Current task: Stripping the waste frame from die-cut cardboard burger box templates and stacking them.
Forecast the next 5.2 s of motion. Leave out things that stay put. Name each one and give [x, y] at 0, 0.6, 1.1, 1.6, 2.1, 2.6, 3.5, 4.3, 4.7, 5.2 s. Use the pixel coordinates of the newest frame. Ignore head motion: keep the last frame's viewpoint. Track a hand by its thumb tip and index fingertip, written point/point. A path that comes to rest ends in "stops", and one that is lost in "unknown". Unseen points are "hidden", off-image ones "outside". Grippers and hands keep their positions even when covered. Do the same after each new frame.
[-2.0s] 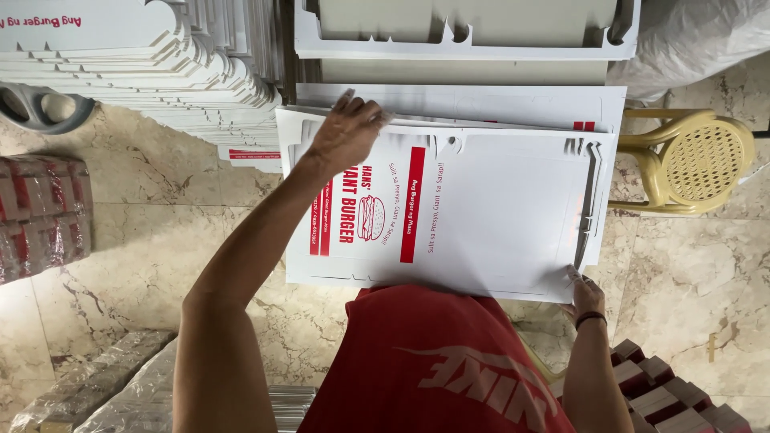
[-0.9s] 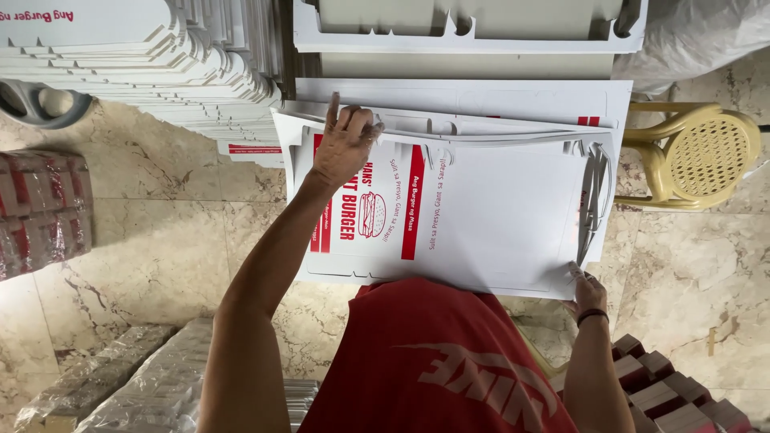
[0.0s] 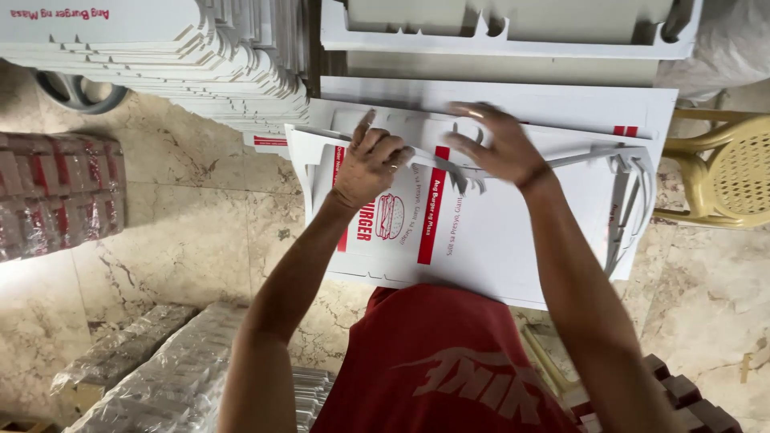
white burger box templates with red print: [467, 216] [459, 217] [460, 208] [466, 210] [466, 212] [469, 213] [470, 211] [459, 206] [462, 204] [450, 201]
white cardboard waste frame: [467, 219] [459, 219] [460, 212] [466, 210] [466, 212] [469, 213] [470, 211] [459, 206] [462, 204] [450, 201]
left hand: [410, 149]/[405, 154] [398, 150]/[394, 156] [390, 149]/[395, 145] [357, 132]/[357, 101] [393, 125]/[397, 112] [388, 128]/[392, 113] [393, 141]/[388, 100] [317, 263]/[310, 248] [345, 259]/[312, 240] [572, 293]/[604, 248]
right hand: [461, 138]/[463, 114] [414, 142]/[410, 135] [428, 108]/[406, 105] [628, 159]/[643, 150] [514, 136]/[519, 120] [522, 138]/[526, 135] [518, 148]/[527, 116] [614, 296]/[608, 289] [617, 267]/[614, 262] [593, 277]/[595, 284]

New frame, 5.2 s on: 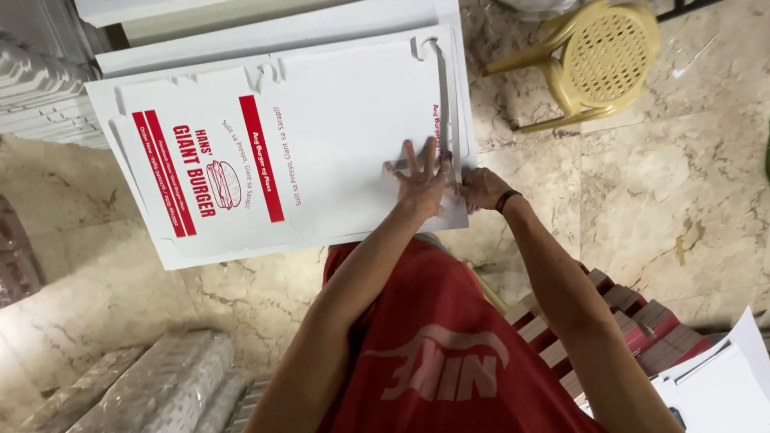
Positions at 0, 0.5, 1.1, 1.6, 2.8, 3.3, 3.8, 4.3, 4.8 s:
white burger box templates with red print: [289, 150] [282, 154] [285, 143] [318, 152] [319, 139] [322, 141] [323, 143] [319, 149] [310, 149]
white cardboard waste frame: [289, 150] [282, 154] [285, 143] [318, 152] [327, 139] [326, 142] [327, 145] [325, 151] [312, 151]
left hand: [433, 209]/[448, 157] [426, 200]/[442, 159] [424, 193]/[438, 157] [199, 243]/[155, 246] [324, 224]/[325, 178] [330, 217]/[345, 172] [339, 223]/[347, 167] [327, 215]/[339, 174] [314, 208]/[337, 180]
right hand: [454, 190]/[462, 197] [444, 202]/[452, 205] [451, 199]/[453, 218] [403, 198]/[395, 193] [351, 209]/[355, 205] [333, 215]/[351, 227] [349, 217]/[346, 223] [348, 216]/[340, 235] [341, 220]/[334, 242]

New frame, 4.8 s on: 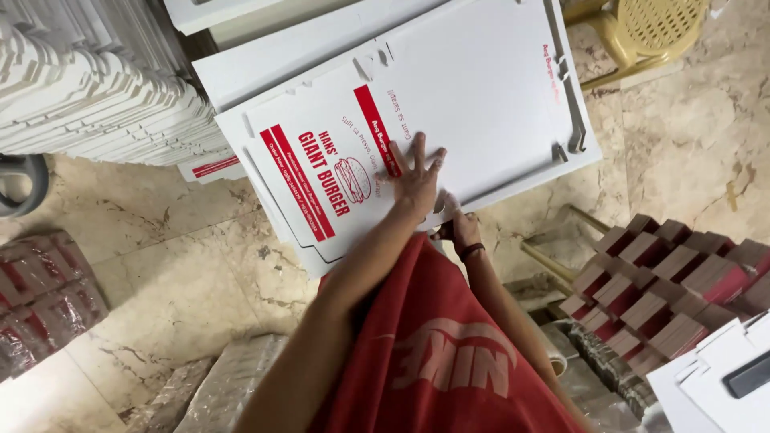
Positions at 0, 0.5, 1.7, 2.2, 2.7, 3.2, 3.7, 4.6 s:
white burger box templates with red print: [411, 127] [416, 122] [393, 126] [413, 135] [407, 142] [402, 139] [409, 128] [409, 128]
white cardboard waste frame: [411, 130] [411, 126] [412, 128] [414, 132] [413, 133] [422, 130] [419, 129] outside
left hand: [422, 186]/[442, 154] [429, 196]/[450, 183] [298, 210]/[253, 208] [300, 246]/[302, 237] [291, 238]/[288, 234] [273, 224]/[263, 226] [236, 235]/[227, 237] outside
right hand: [448, 195]/[439, 219] [427, 202]/[426, 223] [591, 162]/[597, 167] [565, 138]/[570, 140] [553, 73]/[570, 78] [586, 62]/[587, 63] [603, 54]/[607, 59] outside

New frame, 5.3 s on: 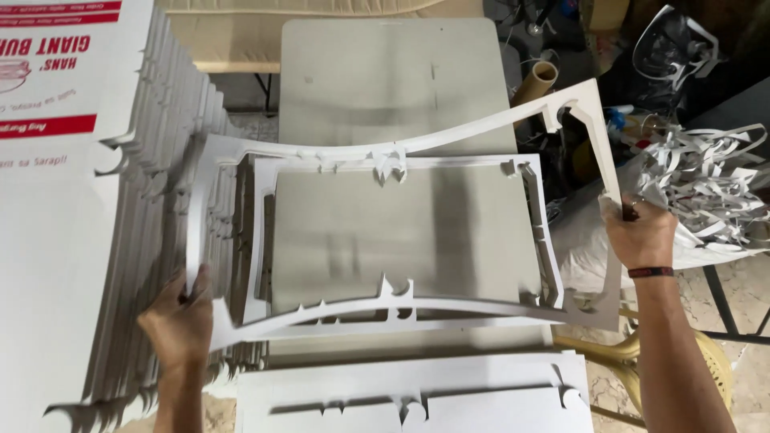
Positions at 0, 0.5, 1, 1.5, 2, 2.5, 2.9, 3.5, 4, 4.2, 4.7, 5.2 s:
white burger box templates with red print: [421, 416] [421, 416] [421, 416] [421, 416] [421, 416] [421, 416] [421, 416] [421, 416] [421, 416] outside [400, 426] [430, 427]
white cardboard waste frame: [403, 229] [399, 236] [399, 248] [390, 248] [405, 244] [392, 249] [401, 244] stops
left hand: [205, 268]/[208, 294] [256, 281]/[245, 289] [303, 246]/[279, 246] [410, 159]/[411, 161] [399, 162]/[409, 162] [410, 160]/[413, 158] [383, 250]/[386, 210] [313, 333]/[324, 314] [302, 369]/[285, 332] outside outside outside
right hand: [609, 200]/[624, 231] [542, 227]/[553, 228] [545, 228]/[554, 231] [550, 225]/[558, 222] [579, 207]/[584, 207] [545, 235]/[554, 234] [509, 285]/[519, 261] [504, 330]/[497, 318] [540, 360]/[552, 336] outside outside outside

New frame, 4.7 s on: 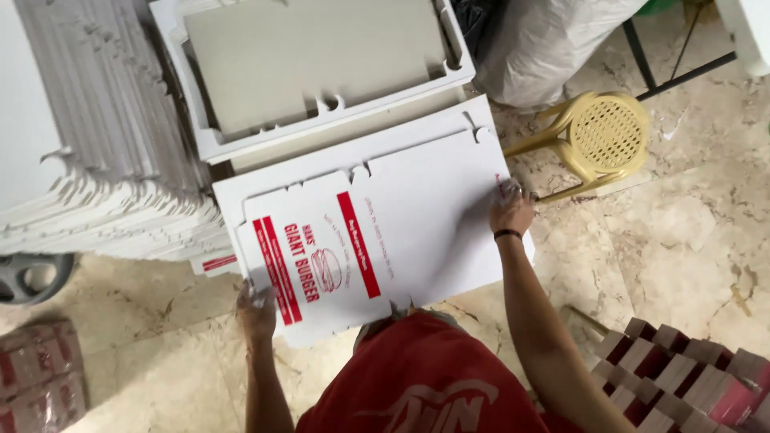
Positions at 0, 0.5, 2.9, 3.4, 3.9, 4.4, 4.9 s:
white burger box templates with red print: [383, 235] [393, 235] outside outside outside [29, 109] [29, 109]
printed die-cut cardboard sheets with borders: [355, 152] [355, 152] [355, 152] [355, 152] [355, 152] [367, 208] [380, 210]
left hand: [277, 286]/[248, 278] [282, 278]/[256, 274] outside outside outside unknown
right hand: [492, 195]/[512, 188] [507, 191]/[515, 193] [157, 232]/[153, 216] [61, 234]/[70, 179] outside [312, 294]/[320, 298] [458, 316]/[468, 315]

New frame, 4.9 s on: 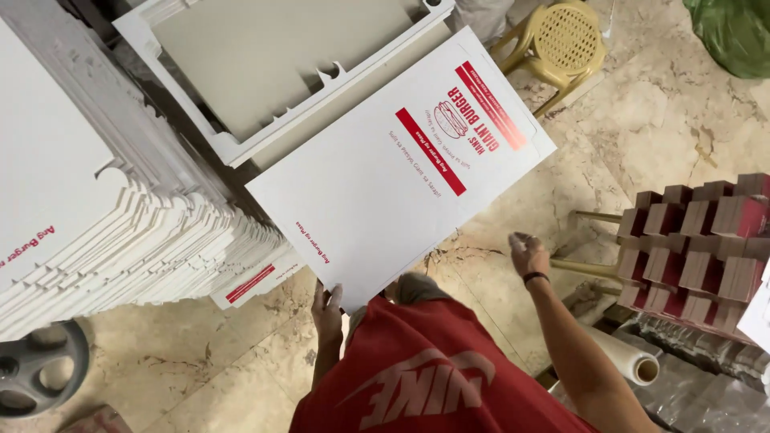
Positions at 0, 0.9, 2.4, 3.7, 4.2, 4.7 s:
left hand: [340, 281]/[317, 274] [337, 277]/[318, 285] [343, 277]/[322, 287] [390, 253]/[394, 237] [395, 246]/[395, 243] [394, 272]/[393, 269]
right hand: [507, 236]/[513, 235] [532, 142]/[536, 142] [542, 119]/[542, 127] [553, 106]/[550, 104] [536, 152]/[527, 192] [542, 159]/[527, 157]

